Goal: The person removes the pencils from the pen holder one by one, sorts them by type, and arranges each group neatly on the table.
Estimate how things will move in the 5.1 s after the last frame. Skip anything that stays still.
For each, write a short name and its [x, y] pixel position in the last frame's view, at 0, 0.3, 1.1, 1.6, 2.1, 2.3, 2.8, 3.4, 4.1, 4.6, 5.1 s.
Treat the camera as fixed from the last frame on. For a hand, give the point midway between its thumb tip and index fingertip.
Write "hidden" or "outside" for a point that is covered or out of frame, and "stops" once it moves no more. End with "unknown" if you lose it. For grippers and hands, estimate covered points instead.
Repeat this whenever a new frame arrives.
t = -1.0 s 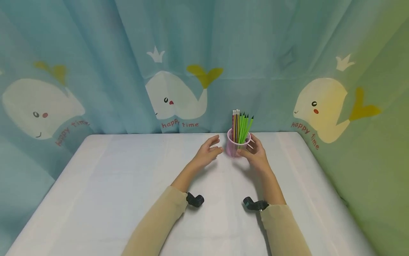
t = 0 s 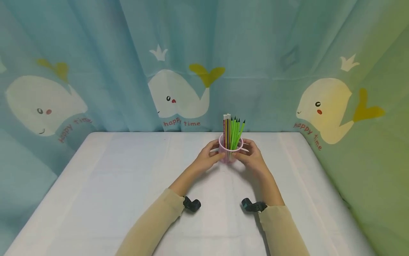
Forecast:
pink pen holder: [231, 148] [224, 152] [209, 163] [201, 170] [202, 174] stops
green pencil: [240, 134] [233, 136] [218, 148] [210, 154] [212, 157] [214, 160] [225, 152] [230, 161] [228, 173] [224, 176] [224, 177]
left hand: [223, 147] [217, 150] [202, 161] [197, 167] [197, 171] stops
right hand: [237, 147] [231, 150] [217, 161] [209, 167] [212, 160] [214, 162] [229, 149] [231, 151] [227, 162] [222, 166] [219, 153]

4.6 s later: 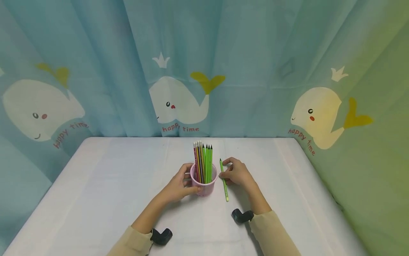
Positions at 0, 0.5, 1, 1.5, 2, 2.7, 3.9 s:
green pencil: hidden hidden [211, 163] [211, 164] [213, 165] [214, 164] [220, 159]
right hand: [221, 171] [219, 158] [211, 160] [209, 163] [211, 164] [214, 163] [219, 155]

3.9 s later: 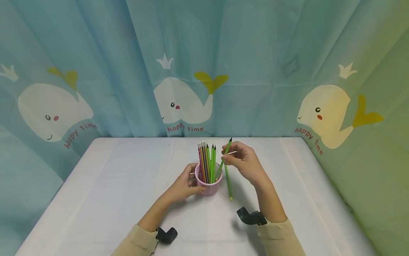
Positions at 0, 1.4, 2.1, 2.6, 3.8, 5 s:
green pencil: [224, 159] [239, 157] [238, 164] [237, 174] [230, 181] [230, 181]
right hand: [223, 155] [237, 146] [236, 153] [234, 161] [230, 165] [215, 158]

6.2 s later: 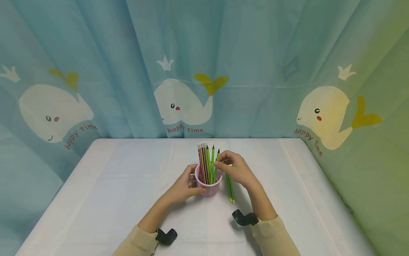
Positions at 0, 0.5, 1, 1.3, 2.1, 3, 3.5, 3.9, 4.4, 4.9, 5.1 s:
green pencil: [216, 166] [219, 165] [222, 163] [224, 161] [231, 156] [239, 154] [237, 161] [238, 166] [237, 173] [236, 178] [236, 180]
right hand: [216, 163] [220, 161] [224, 159] [227, 157] [234, 153] [240, 150] [238, 152] [237, 155] [235, 160] [233, 163] [233, 165]

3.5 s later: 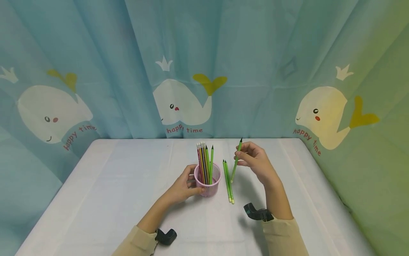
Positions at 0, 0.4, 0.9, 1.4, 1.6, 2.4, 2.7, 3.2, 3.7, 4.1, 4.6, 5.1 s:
green pencil: [236, 161] [237, 166] [236, 173] [235, 178] [235, 179] [231, 182] stops
right hand: [238, 152] [237, 155] [234, 160] [232, 163] [232, 166] [230, 166] [229, 162] [221, 157] [213, 159] [211, 161] stops

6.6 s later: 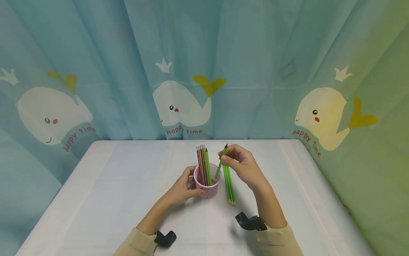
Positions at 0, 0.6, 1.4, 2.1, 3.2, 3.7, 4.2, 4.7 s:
green pencil: [221, 162] [230, 157] [241, 157] [242, 161] [238, 173] [236, 177] [236, 180] [233, 182]
right hand: [222, 158] [233, 153] [242, 149] [242, 150] [237, 160] [234, 164] [233, 167] [232, 168]

